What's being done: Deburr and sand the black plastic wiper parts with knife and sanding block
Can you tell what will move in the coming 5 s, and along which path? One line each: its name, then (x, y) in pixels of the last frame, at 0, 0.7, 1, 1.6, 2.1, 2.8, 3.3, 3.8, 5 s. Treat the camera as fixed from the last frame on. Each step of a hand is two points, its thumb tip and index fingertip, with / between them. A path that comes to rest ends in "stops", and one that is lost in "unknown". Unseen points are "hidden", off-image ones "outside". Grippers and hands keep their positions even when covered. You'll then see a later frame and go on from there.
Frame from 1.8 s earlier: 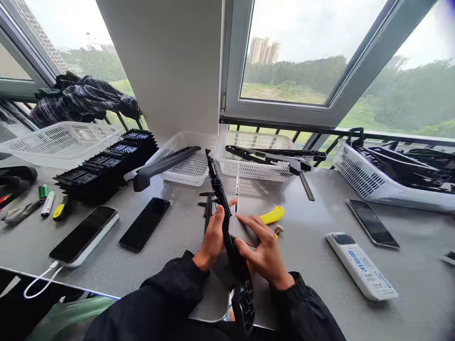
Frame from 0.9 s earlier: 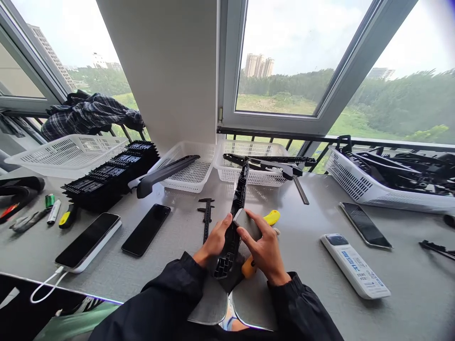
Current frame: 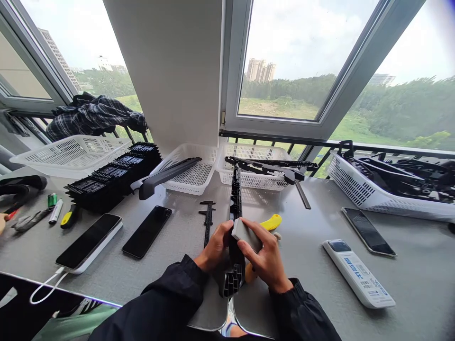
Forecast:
long black plastic wiper part: (235, 216) (243, 252) (243, 242) (246, 254) (229, 210) (221, 203) (222, 202) stops
grey sanding block: (246, 235) (250, 238) (252, 228) (254, 239) (242, 236) (237, 244) (237, 245) (236, 243) (233, 248)
left hand: (233, 219)/(241, 231) (241, 242)/(252, 250) (241, 231)/(248, 238) (245, 250)/(256, 254) (228, 211)/(236, 219) (217, 204)/(229, 213) (217, 205)/(229, 212) (225, 208)/(228, 216) (219, 203)/(231, 210)
right hand: (239, 240)/(237, 222) (248, 246)/(242, 227) (247, 234)/(247, 216) (252, 246)/(244, 228) (239, 242)/(235, 223) (234, 255)/(225, 232) (234, 255)/(226, 232) (234, 251)/(228, 229) (232, 258)/(224, 234)

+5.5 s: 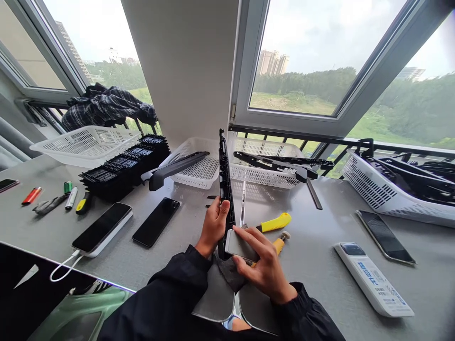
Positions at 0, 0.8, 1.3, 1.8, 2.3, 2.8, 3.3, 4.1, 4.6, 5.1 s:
long black plastic wiper part: (225, 189) (170, 204) (147, 239) (147, 247) (177, 254) hidden hidden (197, 269) (194, 271) (199, 266)
grey sanding block: (240, 244) (261, 228) (257, 227) (265, 226) (264, 225) (246, 235) (262, 226) (263, 227) (259, 232) (254, 238)
left hand: (230, 200)/(230, 209) (235, 208)/(238, 204) (242, 213)/(244, 207) (238, 212)/(240, 204) (237, 213)/(239, 207) unknown
right hand: (237, 255)/(230, 229) (253, 227)/(260, 216) (249, 228)/(255, 215) (255, 224)/(261, 214) (253, 225)/(260, 214) (243, 233)/(247, 217) (250, 227)/(256, 211) (257, 228)/(259, 211) (252, 233)/(254, 214) (250, 240)/(248, 219)

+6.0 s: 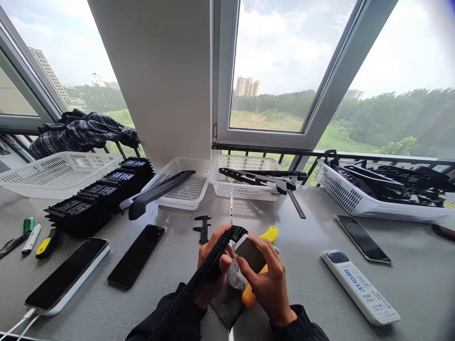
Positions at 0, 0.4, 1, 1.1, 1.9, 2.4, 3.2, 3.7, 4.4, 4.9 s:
long black plastic wiper part: (187, 298) (193, 285) (142, 203) (176, 191) (238, 196) (221, 196) (236, 201) (242, 202) (243, 205) (251, 204)
grey sanding block: (250, 255) (246, 249) (234, 262) (231, 265) (245, 251) (244, 255) (249, 254) (253, 252) (254, 250) (256, 249)
left hand: (227, 259)/(232, 229) (228, 250)/(231, 229) (211, 228)/(223, 240) (212, 227)/(220, 235) (228, 233)/(238, 231) (225, 234)/(229, 223) (234, 245)/(239, 232) (238, 251)/(245, 235) (243, 254)/(247, 239) (246, 255)/(248, 247)
right hand: (242, 254)/(247, 237) (239, 253)/(242, 235) (233, 272)/(223, 245) (230, 275)/(221, 245) (236, 256)/(240, 233) (237, 258)/(237, 236) (242, 258)/(241, 237) (246, 254)/(248, 234) (247, 252)/(250, 232) (248, 250)/(252, 230)

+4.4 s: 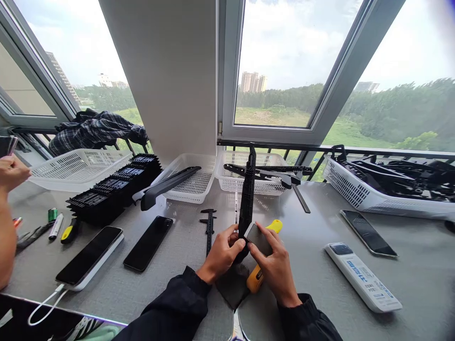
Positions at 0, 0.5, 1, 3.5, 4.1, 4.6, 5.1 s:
long black plastic wiper part: (247, 197) (255, 196) (273, 195) (233, 205) (230, 193) (266, 196) (285, 223)
grey sanding block: (258, 239) (260, 238) (288, 232) (299, 253) stops
orange rotary polishing tool: (255, 278) (255, 278) (255, 278) hidden (238, 264) (259, 251) (290, 258)
left hand: (247, 243)/(251, 230) (250, 244)/(252, 237) (252, 249)/(256, 244) (209, 219)/(223, 219) (209, 225)/(220, 217) (238, 242)/(239, 230) (245, 254)/(248, 245)
right hand: (251, 242)/(254, 223) (252, 240)/(256, 221) (279, 229)/(289, 219) unknown

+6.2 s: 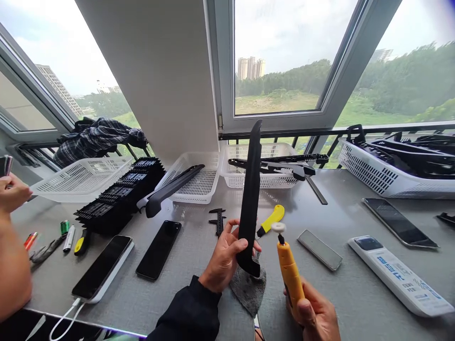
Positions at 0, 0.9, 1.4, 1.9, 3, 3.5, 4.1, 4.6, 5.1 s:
long black plastic wiper part: (250, 194) (229, 228) (232, 251) (232, 254) (246, 274) (254, 275) (258, 278) (253, 281) (251, 274)
orange rotary polishing tool: (290, 275) (256, 283) (263, 272) (259, 282) (288, 267) (316, 269) (309, 269) (309, 270) (306, 267)
left hand: (250, 239)/(245, 223) (223, 219)/(228, 213) (226, 220)/(237, 223) (229, 221)/(238, 222) (261, 263)/(265, 253) (269, 277)/(272, 264) (276, 276)/(272, 264) (276, 262)/(266, 262) (270, 254)/(262, 259)
right hand: (297, 297)/(289, 309) (257, 303)/(266, 309) (263, 291)/(274, 306) (261, 295)/(257, 275) (285, 278)/(289, 258) (311, 276)/(319, 260) (307, 276)/(322, 263) (304, 275)/(319, 263) (301, 277)/(318, 264)

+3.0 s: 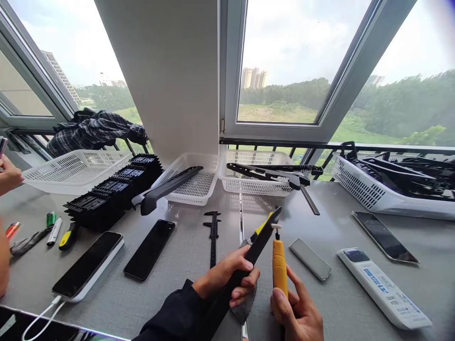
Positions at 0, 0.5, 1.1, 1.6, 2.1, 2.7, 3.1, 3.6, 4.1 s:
long black plastic wiper part: (238, 278) (246, 279) (250, 282) (245, 284) (243, 277) (235, 271) (224, 272) (217, 271) (234, 277)
orange rotary polishing tool: (279, 273) (306, 276) (300, 276) (299, 277) (297, 274) (263, 273) (249, 284) (245, 296) (270, 277)
left hand: (254, 267)/(258, 257) (261, 281)/(264, 269) (268, 281)/(264, 269) (269, 267)/(259, 267) (264, 258)/(255, 263) (239, 230)/(247, 265) (223, 220)/(236, 246) (222, 219)/(228, 239) (249, 238)/(247, 254)
right hand: (277, 284)/(280, 264) (302, 283)/(309, 268) (298, 283)/(312, 271) (295, 282)/(310, 271) (292, 283)/(309, 271) (266, 293)/(268, 269) (255, 303)/(250, 280) (254, 323)/(245, 294) (272, 287)/(271, 270)

